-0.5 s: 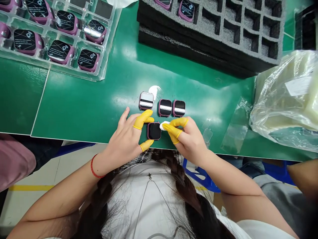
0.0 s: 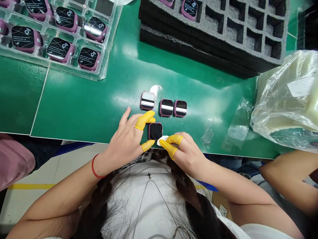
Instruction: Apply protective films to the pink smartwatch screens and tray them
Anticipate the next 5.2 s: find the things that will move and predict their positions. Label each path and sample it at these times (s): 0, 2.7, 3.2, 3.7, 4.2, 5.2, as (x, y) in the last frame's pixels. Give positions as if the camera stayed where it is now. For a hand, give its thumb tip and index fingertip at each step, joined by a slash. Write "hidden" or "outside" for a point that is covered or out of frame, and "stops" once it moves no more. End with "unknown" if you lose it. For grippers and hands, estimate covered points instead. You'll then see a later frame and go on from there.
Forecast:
pink smartwatch: (156, 131) (125, 96) stops
white wiping cloth: (162, 140) (189, 130) stops
plastic bag of film sheets: (292, 103) hidden hidden (284, 96) (281, 97) (294, 104)
left hand: (152, 138)/(154, 115) (104, 110)/(95, 96) (107, 111)/(98, 99) (308, 119)/(315, 95) outside outside

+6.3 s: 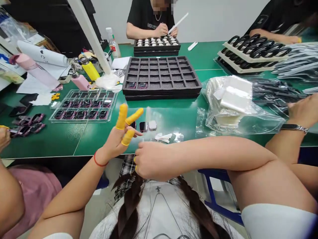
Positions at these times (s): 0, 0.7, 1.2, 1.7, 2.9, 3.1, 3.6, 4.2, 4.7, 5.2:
clear sheet of screen films: hidden (147, 132) (149, 130) (150, 133) (155, 141) stops
left hand: (134, 130)/(139, 114) (142, 132)/(135, 115) (142, 135)/(138, 118) (142, 135)/(141, 121) (152, 138)/(157, 131) (152, 138)/(157, 131) (151, 138)/(154, 130) (151, 141)/(153, 131) (152, 138)/(157, 132) (152, 138)/(158, 137)
right hand: (149, 168)/(150, 169) (155, 131)/(151, 121) (158, 124)/(157, 124) (156, 117)/(158, 118) (155, 119)/(157, 121) stops

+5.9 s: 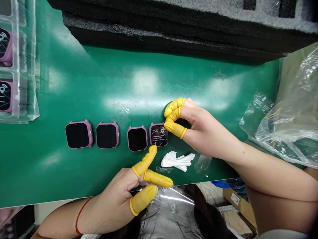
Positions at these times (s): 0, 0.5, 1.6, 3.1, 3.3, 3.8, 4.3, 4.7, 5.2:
clear sheet of screen films: (171, 202) (171, 204) (141, 206) (139, 214) (139, 212) (141, 209) (140, 209) (142, 208) (139, 215)
printed screen film: (159, 135) (187, 104) stops
left hand: (157, 188)/(160, 149) (155, 188)/(159, 150) (124, 194)/(81, 170) (128, 198)/(139, 163) (129, 198)/(143, 164) (129, 196)/(145, 182) (131, 194)/(147, 175) (131, 197)/(145, 181) (127, 199)/(140, 167)
right hand: (167, 124)/(171, 131) (172, 113)/(173, 123) (172, 145)/(166, 146) (143, 128)/(147, 137) (143, 127)/(146, 136) (142, 127)/(147, 135) (142, 127)/(147, 135) (142, 128)/(147, 136) (144, 153)/(136, 122)

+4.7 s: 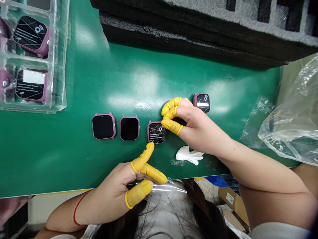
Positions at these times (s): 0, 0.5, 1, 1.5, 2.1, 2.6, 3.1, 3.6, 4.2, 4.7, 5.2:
pink smartwatch: (156, 133) (156, 133) (156, 132) (164, 158) (180, 194) (195, 202) (198, 211) (196, 207) (194, 233) (196, 232) (179, 232)
clear sheet of screen films: (167, 193) (167, 198) (167, 199) (171, 197) (189, 202) (193, 204) (194, 218) (191, 212) (191, 222) (191, 223) (183, 215)
printed screen film: (157, 133) (156, 133) (156, 132) (164, 157) (181, 192) (195, 200) (198, 209) (197, 207) (195, 230) (196, 230) (180, 230)
left hand: (154, 184)/(168, 170) (151, 187)/(165, 156) (152, 185)/(167, 162) (165, 182)/(144, 128) (184, 190)/(167, 150) (189, 188)/(174, 152) (188, 190)/(179, 155) (185, 184)/(181, 150) (182, 192)/(181, 164) (185, 196)/(176, 160) (178, 191)/(160, 150)
right hand: (161, 122)/(166, 129) (164, 146)/(159, 116) (157, 145)/(153, 120) (162, 172)/(159, 148) (177, 196)/(171, 182) (187, 216)/(176, 177) (189, 215)/(172, 186) (177, 209)/(178, 200) (189, 232)/(178, 181) (187, 217)/(183, 190) outside/(178, 198)

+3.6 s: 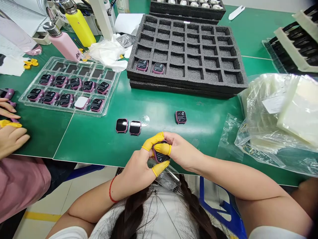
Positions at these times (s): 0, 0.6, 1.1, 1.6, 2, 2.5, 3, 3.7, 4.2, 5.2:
pink smartwatch: (161, 152) (154, 148) (154, 148) (148, 144) (149, 142) (148, 138) (161, 124) (170, 116) stops
clear sheet of screen films: (168, 179) (163, 173) (163, 175) (159, 171) (158, 168) (155, 165) (147, 160) (130, 157) (118, 152) (126, 154)
printed screen film: (161, 153) (155, 148) (155, 148) (149, 144) (149, 142) (149, 138) (161, 123) (171, 115) stops
left hand: (165, 160)/(163, 138) (160, 158)/(157, 136) (161, 159)/(156, 137) (157, 154)/(149, 133) (157, 153)/(150, 131) (155, 149)/(150, 129) (142, 146)/(141, 144) (120, 157)/(106, 133) (113, 148)/(104, 129) (118, 149)/(113, 132)
right hand: (151, 150)/(153, 149) (151, 146)/(154, 142) (153, 147)/(156, 145) (150, 157)/(153, 150) (151, 153)/(152, 147) (150, 150)/(152, 144) (160, 121)/(160, 120) (140, 152)/(138, 143) (153, 127)/(151, 122) (148, 136)/(146, 139)

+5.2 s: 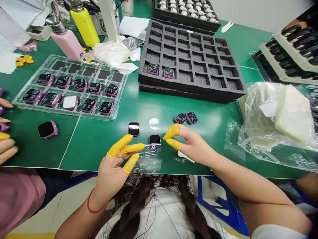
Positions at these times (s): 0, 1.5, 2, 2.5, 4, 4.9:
clear sheet of screen films: (148, 159) hidden hidden (142, 166) (158, 178) (158, 176)

